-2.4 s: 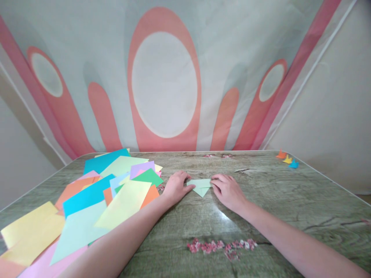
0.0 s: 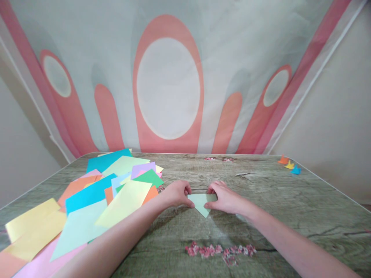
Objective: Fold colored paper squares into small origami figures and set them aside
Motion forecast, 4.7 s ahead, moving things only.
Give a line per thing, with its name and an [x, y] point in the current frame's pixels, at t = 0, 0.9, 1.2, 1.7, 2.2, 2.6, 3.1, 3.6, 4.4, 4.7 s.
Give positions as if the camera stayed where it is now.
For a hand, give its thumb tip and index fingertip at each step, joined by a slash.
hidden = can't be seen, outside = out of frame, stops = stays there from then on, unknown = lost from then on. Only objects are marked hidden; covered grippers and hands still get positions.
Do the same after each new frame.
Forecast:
light green folded paper: [202, 202] [202, 188] [202, 186] [203, 188] [203, 187] stops
left hand: [192, 207]/[190, 195] [196, 188]/[196, 188] [191, 191]/[198, 189] [199, 198]/[198, 194] [200, 193]/[200, 196] [198, 189]/[200, 189] [199, 193]/[204, 187] [210, 220]/[204, 191] [207, 214]/[206, 190] [206, 213]/[206, 190]
right hand: [208, 206]/[209, 195] [210, 188]/[209, 189] [213, 188]/[210, 190] [212, 193]/[210, 194] [210, 194]/[209, 195] [210, 188]/[211, 193] [210, 187]/[212, 191] [209, 187]/[211, 191] [211, 186]/[213, 188] [211, 187]/[212, 188]

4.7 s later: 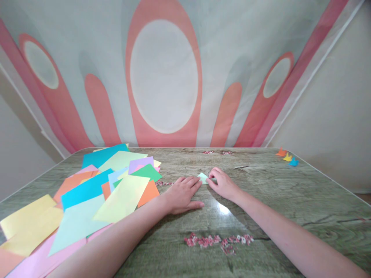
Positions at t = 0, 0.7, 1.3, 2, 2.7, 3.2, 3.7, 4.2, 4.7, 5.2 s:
left hand: [204, 206]/[204, 183] [205, 204]/[204, 183] [206, 204]/[203, 184] [206, 204]/[203, 184] [200, 196]/[195, 184] [195, 190]/[189, 188] [198, 185]/[196, 172] [201, 183]/[199, 184] [204, 178]/[203, 178] [204, 179]/[206, 180]
right hand: [209, 180]/[211, 181] [208, 187]/[203, 186] [208, 188]/[206, 187] [220, 184]/[219, 186] [211, 188]/[206, 185] [214, 184]/[206, 181] [211, 181]/[207, 176] [212, 179]/[207, 176] [217, 175]/[212, 173] [214, 178]/[211, 175]

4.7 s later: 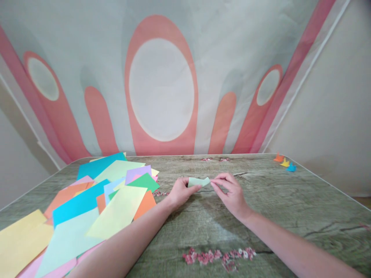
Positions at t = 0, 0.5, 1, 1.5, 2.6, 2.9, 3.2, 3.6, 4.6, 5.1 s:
light green folded paper: [198, 182] [202, 183] [202, 190] [204, 188] [201, 190] [200, 190] [200, 190] [203, 176] [206, 177] [208, 178]
left hand: [203, 188]/[202, 188] [203, 188]/[205, 190] [204, 193]/[207, 189] [205, 192]/[205, 191] [203, 192]/[202, 188] [204, 193]/[204, 188] [204, 194]/[204, 184] [195, 180]/[190, 173] [199, 181]/[201, 183] [199, 181]/[200, 182]
right hand: [215, 185]/[211, 182] [213, 187]/[210, 184] [211, 190]/[208, 191] [211, 190]/[208, 191] [208, 191]/[203, 192] [209, 191]/[205, 195] [208, 193]/[207, 198] [216, 180]/[214, 181] [221, 177]/[221, 177] [221, 179]/[222, 177]

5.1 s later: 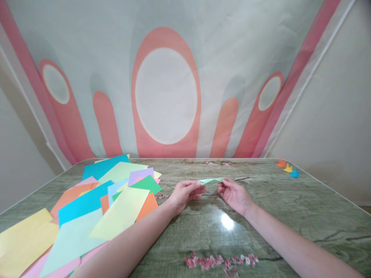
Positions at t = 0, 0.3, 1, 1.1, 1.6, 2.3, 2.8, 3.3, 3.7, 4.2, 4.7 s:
light green folded paper: [210, 181] [211, 185] [210, 189] [210, 189] [209, 190] [210, 195] [209, 197] [209, 197] [206, 191] [208, 180] [208, 179]
left hand: [201, 184]/[202, 185] [203, 189]/[198, 188] [203, 191]/[194, 185] [203, 191]/[195, 185] [200, 189]/[196, 186] [204, 193]/[209, 189] [205, 194]/[209, 191] [205, 195]/[208, 193] [203, 190]/[204, 190] [202, 186]/[200, 176] [201, 185]/[199, 183]
right hand: [223, 183]/[224, 181] [224, 183]/[222, 180] [219, 184]/[218, 187] [219, 184]/[218, 188] [216, 186]/[216, 189] [215, 191]/[214, 189] [215, 191]/[218, 188] [216, 194]/[217, 191] [216, 193]/[213, 190] [218, 184]/[217, 185] [219, 184]/[218, 184]

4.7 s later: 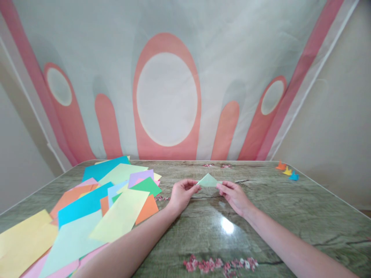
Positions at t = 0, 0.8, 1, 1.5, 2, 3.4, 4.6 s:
light green folded paper: [208, 181] [206, 185] [204, 191] [205, 191] [204, 193] [201, 191] [206, 187]
left hand: [201, 187]/[199, 186] [204, 194]/[203, 187] [206, 199]/[207, 200] [206, 198]/[206, 199] [206, 199]/[206, 200] [202, 196]/[202, 198] [196, 185]/[202, 191]
right hand: [219, 186]/[218, 187] [217, 188]/[214, 187] [213, 194]/[212, 193] [219, 184]/[213, 191] [215, 192]/[213, 199] [211, 196]/[211, 201] [215, 191]/[213, 198]

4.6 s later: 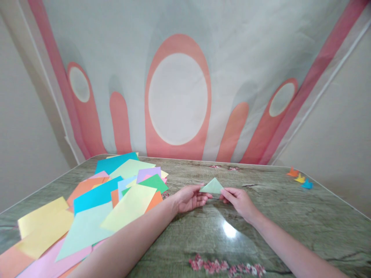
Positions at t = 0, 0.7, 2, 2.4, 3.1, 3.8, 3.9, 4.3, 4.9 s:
light green folded paper: [213, 187] [214, 187] [214, 183] [212, 185] [213, 192] [214, 192] [214, 192] [214, 192] [212, 199]
left hand: [203, 184]/[209, 191] [206, 184]/[207, 196] [207, 186]/[205, 192] [207, 193]/[207, 178] [208, 201]/[215, 185] [218, 205]/[214, 187] [218, 204]/[214, 188] [215, 201]/[213, 187] [206, 201]/[213, 190]
right hand: [223, 191]/[220, 198] [223, 192]/[222, 201] [224, 187]/[224, 196] [223, 190]/[223, 197] [218, 197]/[216, 193] [217, 199]/[214, 193] [217, 200]/[214, 193] [219, 198]/[215, 190] [221, 198]/[212, 195]

